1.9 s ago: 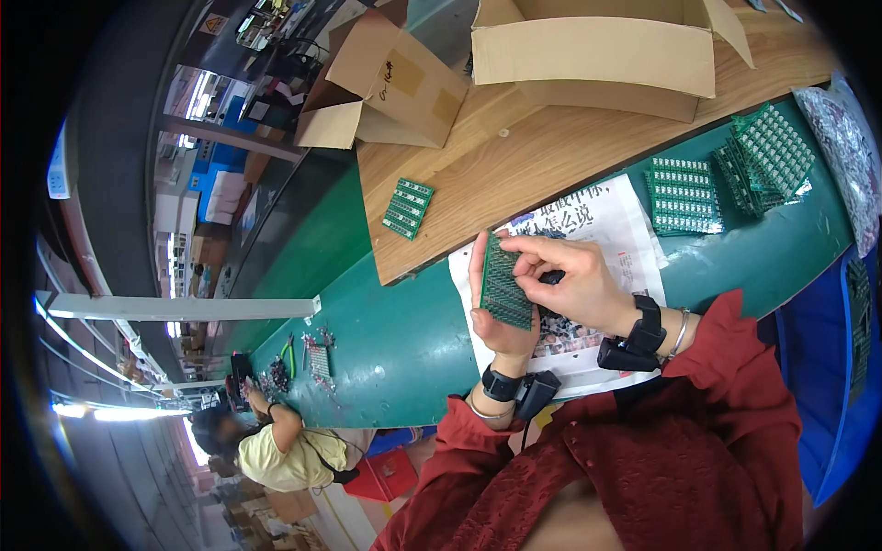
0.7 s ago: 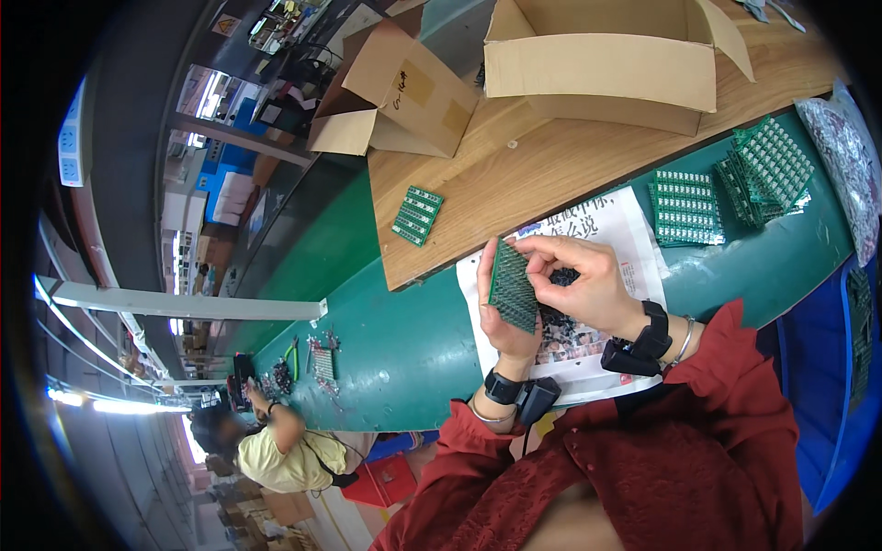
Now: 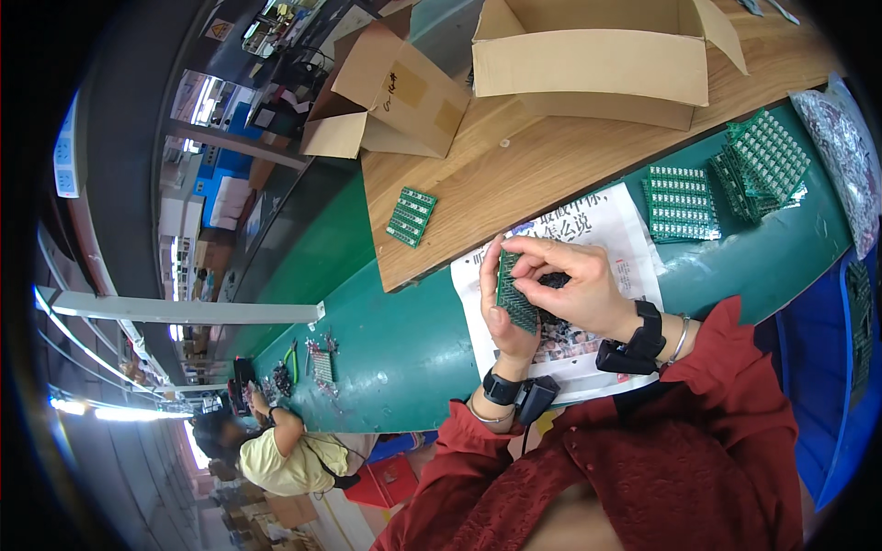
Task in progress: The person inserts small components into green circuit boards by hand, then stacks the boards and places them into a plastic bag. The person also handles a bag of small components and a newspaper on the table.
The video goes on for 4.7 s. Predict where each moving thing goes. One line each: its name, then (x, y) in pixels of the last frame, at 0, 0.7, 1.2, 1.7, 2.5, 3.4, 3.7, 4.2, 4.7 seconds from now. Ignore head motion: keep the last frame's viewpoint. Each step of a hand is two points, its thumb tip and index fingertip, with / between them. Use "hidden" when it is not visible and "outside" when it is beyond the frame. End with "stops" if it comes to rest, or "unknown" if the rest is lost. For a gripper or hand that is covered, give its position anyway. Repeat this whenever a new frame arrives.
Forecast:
green circuit board: (514, 292) (517, 293) (510, 287) (503, 287) (489, 284) (486, 283) (488, 284) stops
left hand: (492, 312)/(495, 243) (495, 315)/(498, 241) (477, 311)/(488, 240) (462, 312)/(479, 242) (434, 304)/(461, 242) (432, 306)/(457, 240) (436, 309)/(457, 240) (440, 312)/(460, 241) (449, 311)/(465, 241)
right hand: (525, 280)/(508, 246) (527, 281)/(509, 245) (525, 280)/(511, 243) (523, 286)/(507, 250) (524, 288)/(504, 253) (525, 296)/(504, 264) (522, 300)/(502, 268) stops

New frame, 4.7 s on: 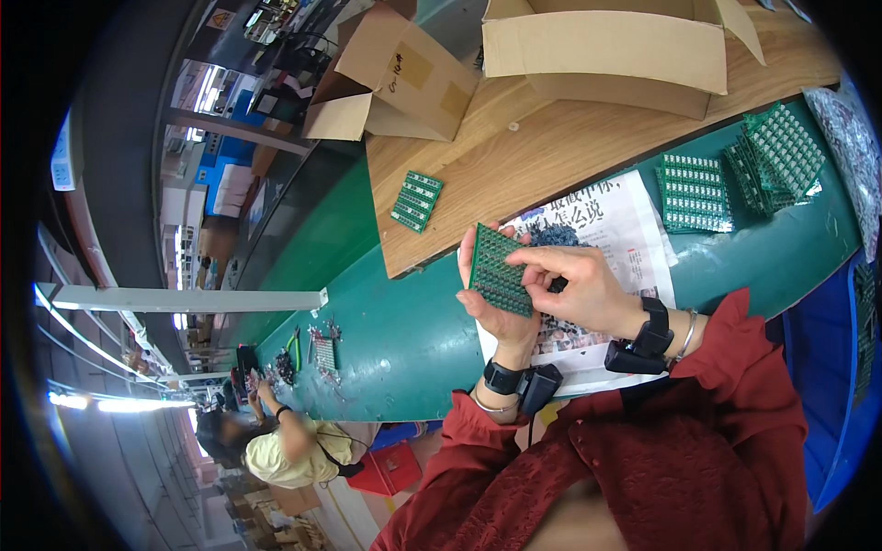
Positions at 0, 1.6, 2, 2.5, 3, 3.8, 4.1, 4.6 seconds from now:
left hand: (454, 299)/(471, 227) (490, 316)/(488, 230) (490, 313)/(487, 228) (501, 317)/(491, 228) (491, 312)/(490, 229) (498, 311)/(498, 227) (461, 301)/(484, 229) (458, 303)/(480, 229)

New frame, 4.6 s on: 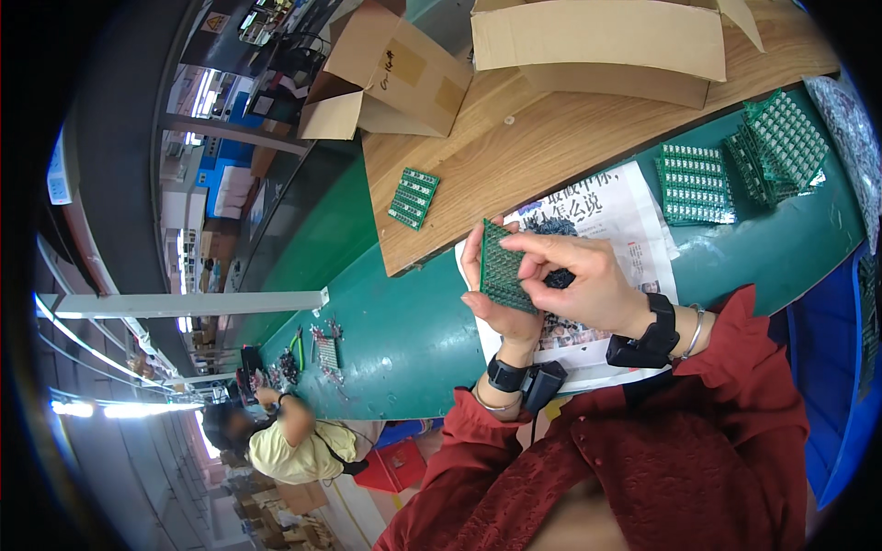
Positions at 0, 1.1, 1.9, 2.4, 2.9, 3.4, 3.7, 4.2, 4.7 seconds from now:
green circuit board: (506, 269) (498, 266) (496, 265) (489, 262) (490, 265) (491, 266) (489, 263) (495, 265) (502, 264)
left hand: (455, 300)/(478, 224) (439, 301)/(468, 229) (436, 300)/(461, 225) (425, 289)/(460, 221) (431, 292)/(461, 223) (439, 294)/(460, 225) (433, 286)/(461, 222) (438, 287)/(466, 220) (450, 288)/(473, 219)
right hand: (530, 280)/(509, 247) (534, 282)/(510, 250) (525, 286)/(506, 261) (529, 292)/(506, 261) (531, 288)/(507, 261) (528, 296)/(502, 267) (531, 283)/(508, 249) (531, 287)/(508, 257) (530, 284)/(511, 261)

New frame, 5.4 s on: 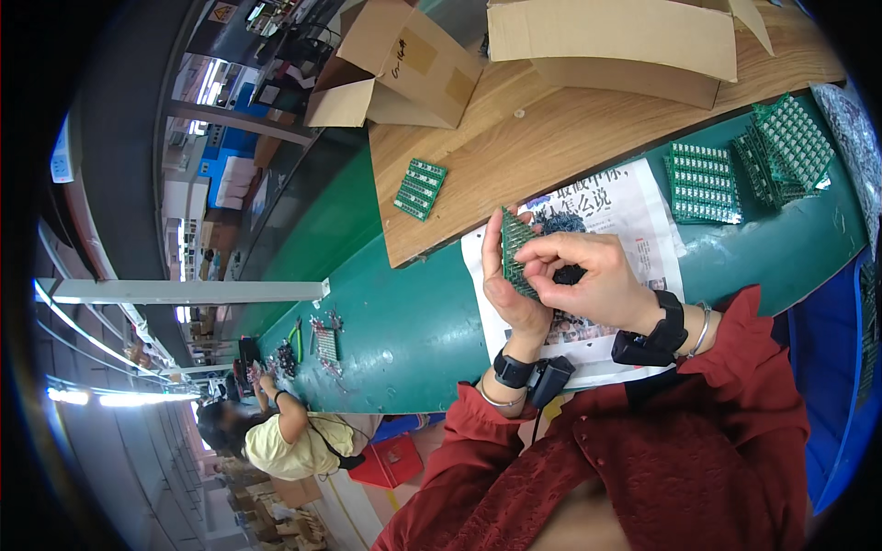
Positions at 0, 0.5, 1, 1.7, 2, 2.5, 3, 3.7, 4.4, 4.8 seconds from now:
green circuit board: (518, 255) (524, 254) (518, 253) (511, 253) (513, 252) (510, 253) (506, 255) (495, 254) stops
left hand: (474, 284)/(491, 212) (496, 294)/(503, 211) (484, 286)/(495, 212) (471, 279)/(487, 214) (484, 277)/(491, 214) (462, 276)/(485, 213) (450, 271)/(481, 215) (434, 269)/(470, 217) (433, 275)/(462, 218) (430, 274)/(462, 214)

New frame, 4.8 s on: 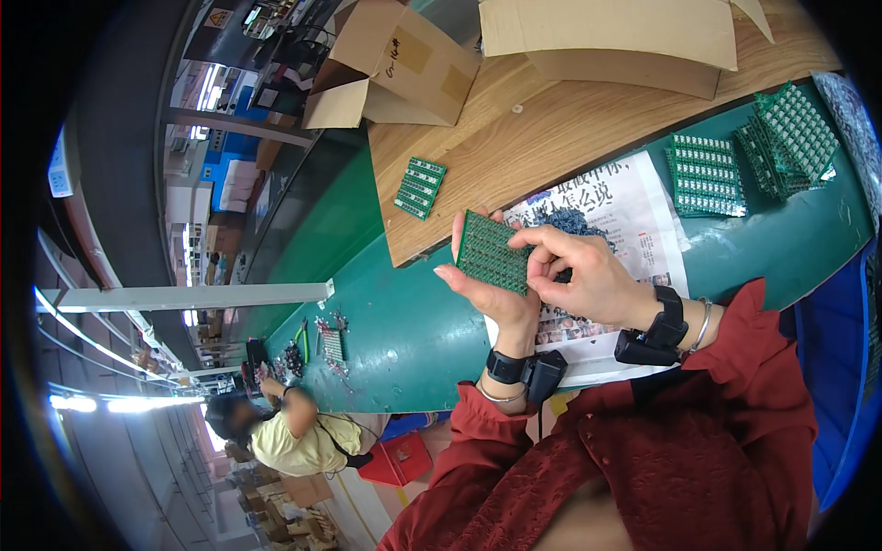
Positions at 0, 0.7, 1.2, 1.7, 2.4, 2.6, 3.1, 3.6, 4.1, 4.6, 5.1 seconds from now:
green circuit board: (492, 253) (509, 249) (554, 245) (601, 235) (694, 175) (697, 165) (707, 170) (709, 176) (593, 114) (535, 112) (517, 114)
short stack of green circuit boards: (706, 176) (706, 176) (706, 176) (706, 176) (706, 176) (706, 176) (706, 176) (709, 187) (599, 123) (540, 120) (525, 118)
wide open cardboard box: (611, 34) (611, 34) (611, 34) (611, 34) (611, 34) (611, 34) (611, 34) (611, 34) (611, 34) outside outside
left hand: (430, 273)/(462, 212) (444, 267)/(486, 199) (581, 271)/(540, 195) (634, 302)/(591, 158) (635, 143)/(623, 121) (672, 150)/(644, 132) (683, 130)/(675, 145) (696, 125)/(697, 136) (556, 81)/(586, 89) (506, 89)/(521, 96) (550, 75)/(522, 73)
right hand: (535, 284)/(515, 243) (551, 242)/(537, 212) (552, 195)/(545, 171) (681, 266)/(670, 189) (700, 220)/(694, 124) (714, 201)/(690, 123) (721, 258)/(747, 186) (733, 219)/(744, 170) (685, 122)/(673, 88) (626, 57)/(647, 39) (829, 230)/(835, 188)

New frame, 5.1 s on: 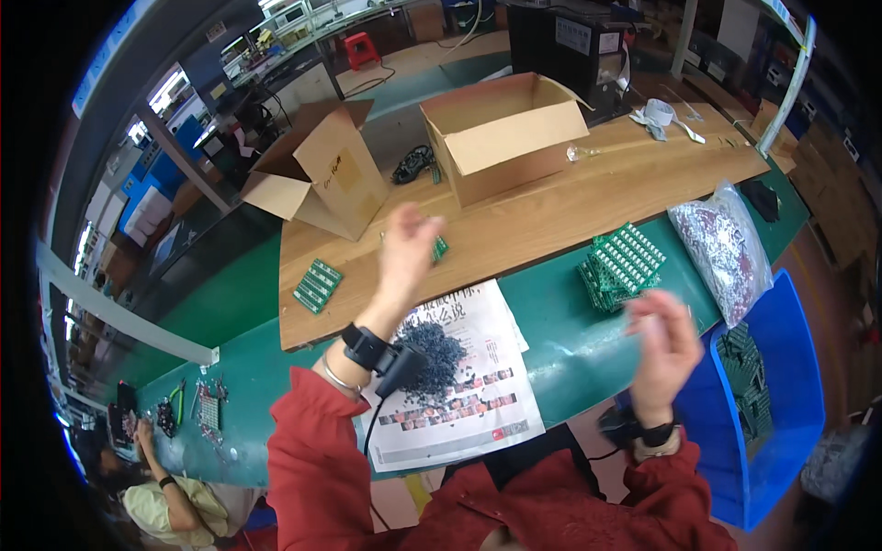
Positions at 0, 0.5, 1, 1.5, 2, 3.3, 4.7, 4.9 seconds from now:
tall stack of green circuit boards: (622, 267) (627, 263) (539, 218) (495, 205) (484, 206) stops
green circuit board: (317, 285) (317, 285) (317, 285) (317, 285) (322, 275) (443, 328) (458, 314) (457, 308)
left hand: (437, 216)/(417, 208) (599, 232)/(608, 248) (496, 185)/(530, 193) (456, 198)/(449, 196) (341, 289)/(306, 256) (424, 305)/(419, 309) (441, 314)/(433, 322) (438, 314)/(430, 319)
right hand: (642, 320)/(648, 290) (661, 242)/(636, 245) (580, 188)/(555, 198) (547, 178)/(531, 190) (541, 264)/(533, 246) (453, 298)/(425, 280) (480, 270)/(444, 262) (490, 261)/(451, 256)

